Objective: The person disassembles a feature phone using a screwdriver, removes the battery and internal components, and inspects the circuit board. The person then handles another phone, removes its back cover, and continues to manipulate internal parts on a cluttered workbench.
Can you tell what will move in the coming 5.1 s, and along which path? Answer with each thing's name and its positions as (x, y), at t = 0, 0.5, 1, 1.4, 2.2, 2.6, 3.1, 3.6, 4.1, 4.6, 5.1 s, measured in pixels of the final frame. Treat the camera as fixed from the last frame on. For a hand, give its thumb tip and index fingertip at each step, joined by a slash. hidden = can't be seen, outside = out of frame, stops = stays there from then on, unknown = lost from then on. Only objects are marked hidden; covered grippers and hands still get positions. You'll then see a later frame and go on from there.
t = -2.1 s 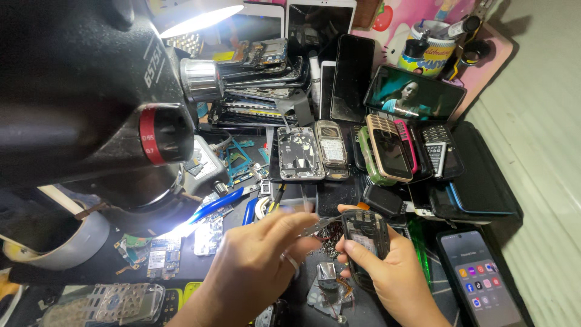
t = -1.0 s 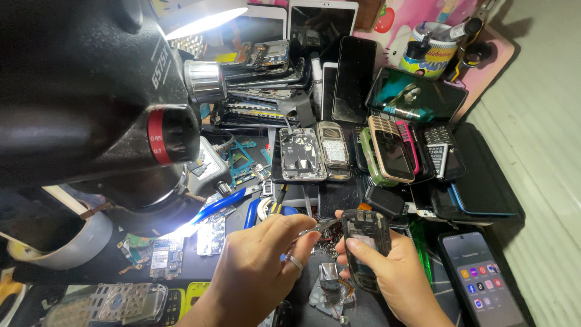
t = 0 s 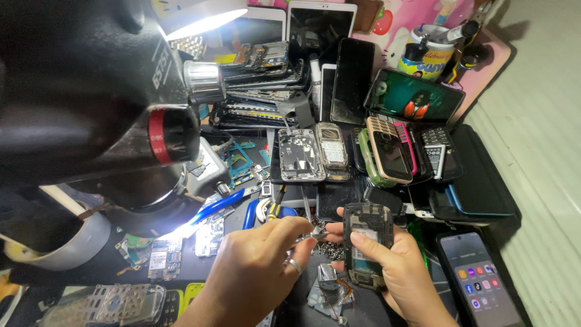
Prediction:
black phone with exposed back: (369, 245) (369, 242) (372, 241) (371, 242) (367, 244) (367, 246) (387, 242) (382, 244) (380, 244) (389, 244) (386, 246)
thin metal pry tool: (311, 234) (313, 235) (335, 254) (339, 255) (338, 256) (341, 257) (347, 250) (343, 248) (342, 247) (350, 253) (343, 250)
left hand: (309, 244)/(306, 232) (308, 248)/(306, 234) (321, 274)/(325, 254) (322, 279)/(332, 262) (322, 272)/(326, 265) (318, 269)/(330, 264) (336, 274)/(338, 258) (325, 259)/(324, 261) (327, 257)/(328, 249) (330, 274)/(334, 251) (338, 259)/(333, 242)
right hand: (357, 232)/(342, 214) (376, 213)/(346, 210) (405, 204)/(351, 207) (402, 209)/(353, 209) (396, 215)/(351, 214) (397, 217)/(354, 219) (419, 218)/(376, 212) (406, 234)/(373, 212) (404, 234)/(372, 215) (421, 225)/(379, 216) (411, 236)/(382, 210)

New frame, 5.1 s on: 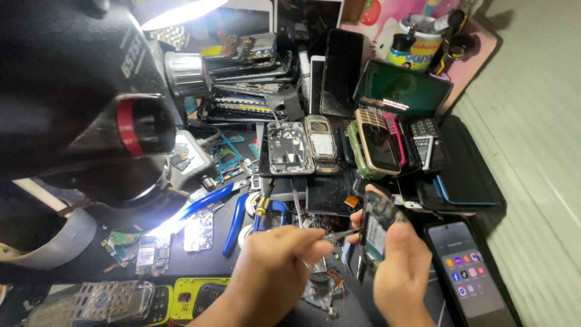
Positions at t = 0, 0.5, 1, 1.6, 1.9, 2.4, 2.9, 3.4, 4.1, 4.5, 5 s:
black phone with exposed back: (377, 232) (378, 234) (375, 227) (375, 237) (373, 232) (362, 209) (370, 214) (374, 206) (372, 209) (368, 211) (364, 210)
thin metal pry tool: (333, 236) (340, 244) (335, 233) (332, 240) (332, 236) (326, 215) (329, 222) (322, 225) stops
left hand: (328, 246)/(323, 228) (321, 266)/(326, 252) (327, 242)/(321, 226) (327, 245)/(317, 244) (328, 244)/(316, 235) (305, 240)/(312, 227) (306, 236)/(315, 224) (309, 242)/(309, 234) (306, 249)/(309, 234) (304, 249)/(310, 234) (307, 244)/(309, 233)
right hand: (400, 221)/(372, 196) (403, 211)/(363, 215) (391, 224)/(373, 195) (395, 233)/(377, 198) (388, 230)/(373, 196) (373, 184)/(336, 168) (381, 184)/(339, 165) (400, 166)/(348, 161) (397, 165)/(343, 168) (395, 169)/(341, 171) (388, 172)/(341, 172)

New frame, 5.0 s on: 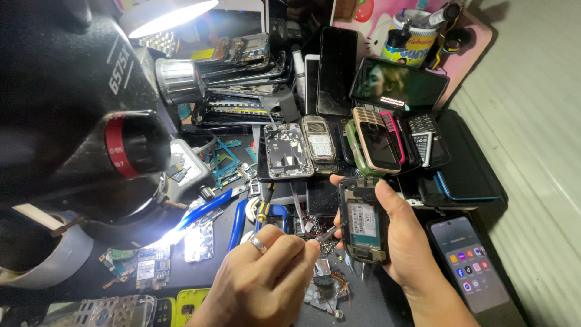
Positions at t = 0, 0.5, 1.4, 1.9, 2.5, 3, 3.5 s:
left hand: (307, 260)/(308, 248) (320, 270)/(313, 267) (305, 260)/(318, 243) (307, 255)/(315, 248) (316, 263)/(323, 246) (319, 246)/(307, 247) (310, 264)/(321, 245)
right hand: (385, 181)/(338, 181) (379, 182)/(335, 184) (376, 190)/(341, 183) (372, 199)/(340, 189) (378, 191)/(348, 187) (372, 209)/(352, 186) (365, 198)/(341, 191)

